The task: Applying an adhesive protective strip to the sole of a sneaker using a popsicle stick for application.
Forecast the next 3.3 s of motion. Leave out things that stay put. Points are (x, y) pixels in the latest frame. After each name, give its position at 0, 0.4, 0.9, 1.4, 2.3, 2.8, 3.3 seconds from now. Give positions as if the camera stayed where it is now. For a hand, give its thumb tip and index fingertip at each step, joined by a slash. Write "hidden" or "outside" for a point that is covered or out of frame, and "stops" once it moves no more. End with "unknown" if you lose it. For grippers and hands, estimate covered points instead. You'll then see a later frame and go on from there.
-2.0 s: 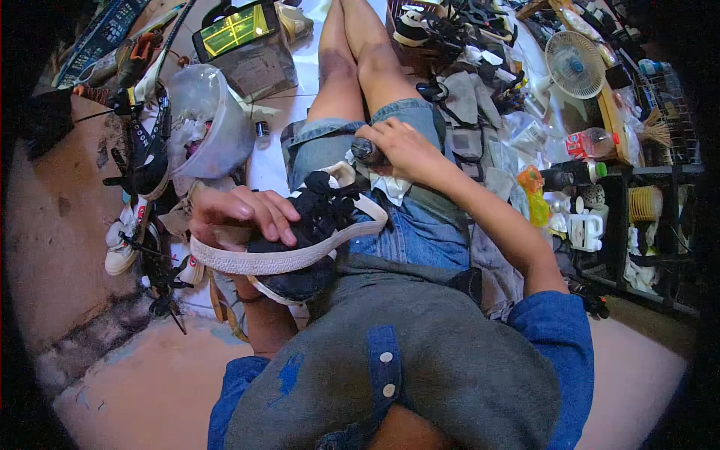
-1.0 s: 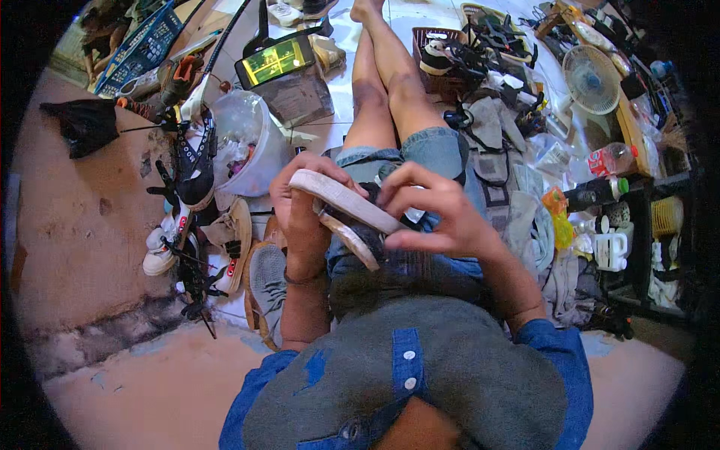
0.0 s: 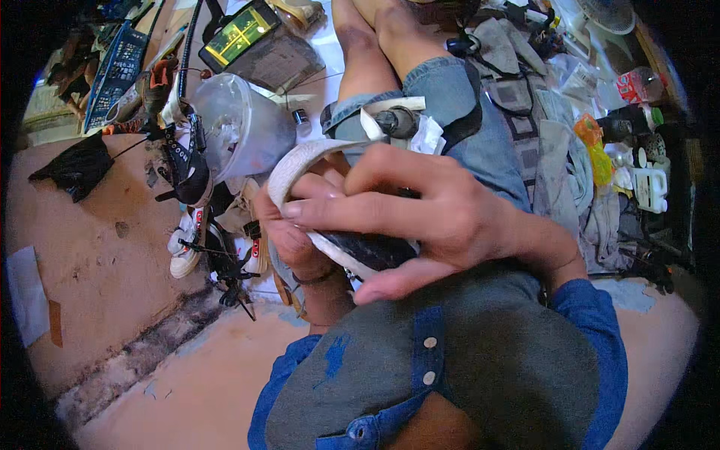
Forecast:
black sneaker with white stripes: (366, 247) (344, 195) (356, 209) (378, 208) (386, 181) (369, 176) (372, 183)
long white rubber sole strip: (306, 153) (311, 137) (313, 116) (330, 131) (337, 114) (315, 107) (319, 124)
left hand: (274, 230)/(322, 190) (297, 207)/(343, 162) (277, 179)/(302, 152) (301, 178)/(330, 140) (337, 142)/(347, 119) (310, 130)/(324, 115) (334, 139)/(337, 119)
right hand: (367, 297)/(307, 214) (382, 263)/(362, 215) (370, 243)/(341, 164) (399, 254)/(371, 177) (393, 190)/(378, 138) (407, 221)/(390, 163) (381, 199)/(355, 133)

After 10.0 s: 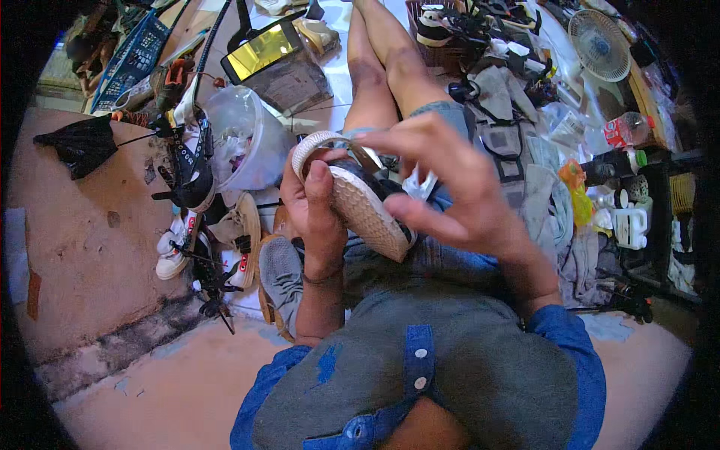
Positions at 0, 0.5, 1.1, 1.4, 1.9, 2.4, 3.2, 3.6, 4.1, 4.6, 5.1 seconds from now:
black sneaker with white stripes: (369, 209) (385, 211) (336, 192) (339, 196) (331, 197) (347, 200) (340, 200) (383, 236) (380, 231) (368, 218) (358, 207)
long white rubber sole strip: (326, 137) (344, 139) (299, 123) (313, 136) (308, 134) (324, 140) (318, 148) (411, 140) (405, 140) (410, 139) (417, 142)
left hand: (309, 165)/(323, 142) (346, 166)/(354, 146) (291, 145)/(308, 132) (289, 153)/(304, 143) (270, 148)/(293, 139) (278, 144)/(303, 139) (262, 144)/(285, 139) (288, 139)/(305, 127) (299, 136)/(307, 117) (307, 132)/(310, 111) (343, 157)/(314, 128)
right hand: (398, 192)/(377, 149) (393, 239)/(393, 176) (335, 219)/(324, 143) (362, 261)/(352, 185) (376, 257)/(362, 186) (387, 265)/(373, 211) (383, 272)/(365, 225) (271, 182)/(285, 68) (255, 165)/(287, 58) (295, 205)/(322, 96) (311, 206)/(342, 94)

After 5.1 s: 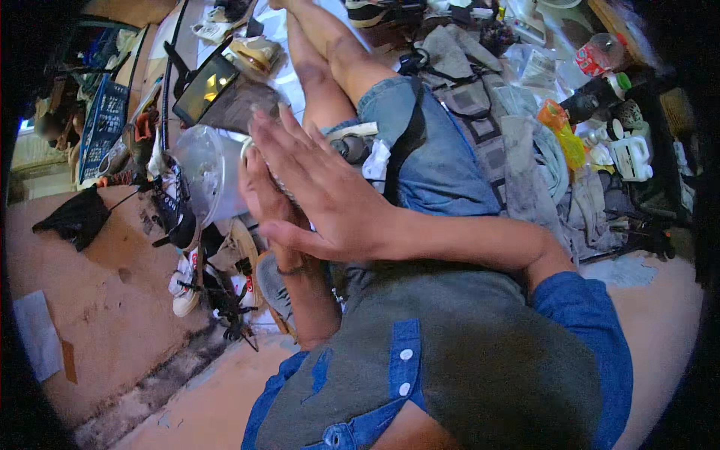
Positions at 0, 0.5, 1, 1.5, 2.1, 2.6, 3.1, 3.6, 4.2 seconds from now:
black sneaker with white stripes: (318, 210) (309, 201) (314, 207) (314, 209) (302, 202) (295, 201) (287, 200) (288, 199) (302, 193)
long white rubber sole strip: (358, 130) (278, 155) (278, 160) (282, 162) (284, 157) (281, 159) (277, 159) (281, 156) (279, 149)
left hand: (285, 169)/(258, 149) (225, 163)/(247, 153) (217, 175)/(241, 163) (225, 178)/(250, 164) (226, 175)/(253, 160) (222, 176)/(249, 162) (221, 176)/(244, 161) (223, 170)/(247, 158) (241, 167)/(240, 154)
right hand: (247, 231)/(245, 122) (361, 255)/(337, 196) (255, 118)/(244, 74) (277, 116)/(281, 93) (335, 226)/(322, 206) (334, 225)/(310, 204) (327, 235)/(299, 206) (318, 219)/(311, 199) (317, 211)/(320, 194)

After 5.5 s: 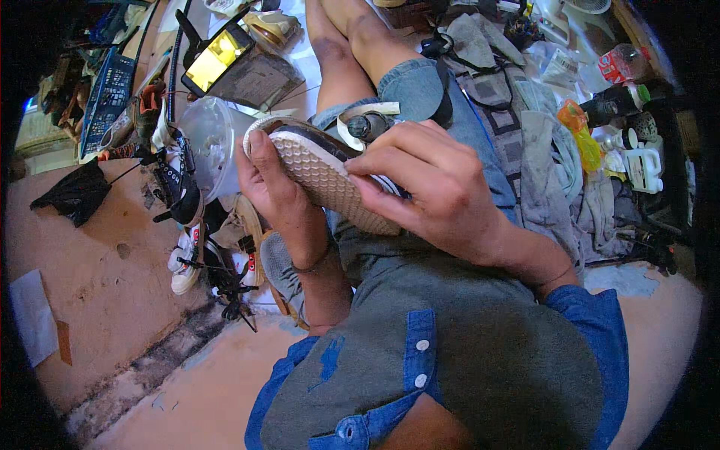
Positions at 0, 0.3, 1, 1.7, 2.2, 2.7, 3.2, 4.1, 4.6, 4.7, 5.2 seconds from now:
black sneaker with white stripes: (328, 180) (324, 176) (324, 178) (325, 178) (339, 191) (350, 196) (302, 208) (343, 232) (356, 269) stops
long white rubber sole strip: (290, 121) (288, 121) (287, 123) (285, 122) (311, 138) (292, 123) (276, 77) (415, 144) (406, 206) stops
left hand: (252, 135)/(271, 129) (253, 134)/(272, 128) (243, 140)/(267, 129) (241, 137)/(264, 126) (242, 165)/(270, 141) (301, 182)/(259, 145) (221, 139)/(268, 94) (349, 140)/(382, 188) (377, 199)/(385, 225) stops
right hand: (372, 184)/(363, 166) (367, 183)/(368, 172) (360, 195)/(352, 171) (361, 180)/(359, 170) (396, 186)/(396, 163) (316, 141)/(297, 117) (295, 50)/(321, 47) (461, 127)/(439, 124) (424, 202)/(434, 200) (435, 200)/(434, 201) (447, 194)/(444, 194)

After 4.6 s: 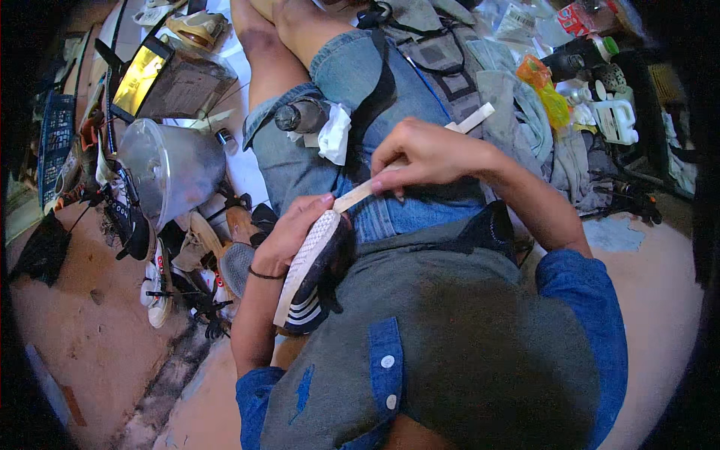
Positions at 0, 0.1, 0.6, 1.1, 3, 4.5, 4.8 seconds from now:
long white rubber sole strip: (358, 196) (359, 195) (361, 192) (361, 189) (357, 177) stops
right hand: (375, 191)/(387, 185) (386, 186)/(388, 187) (401, 176)/(398, 175) (407, 169)/(394, 174) (409, 127)/(405, 107) (428, 134)/(437, 119) (398, 138)/(397, 114)

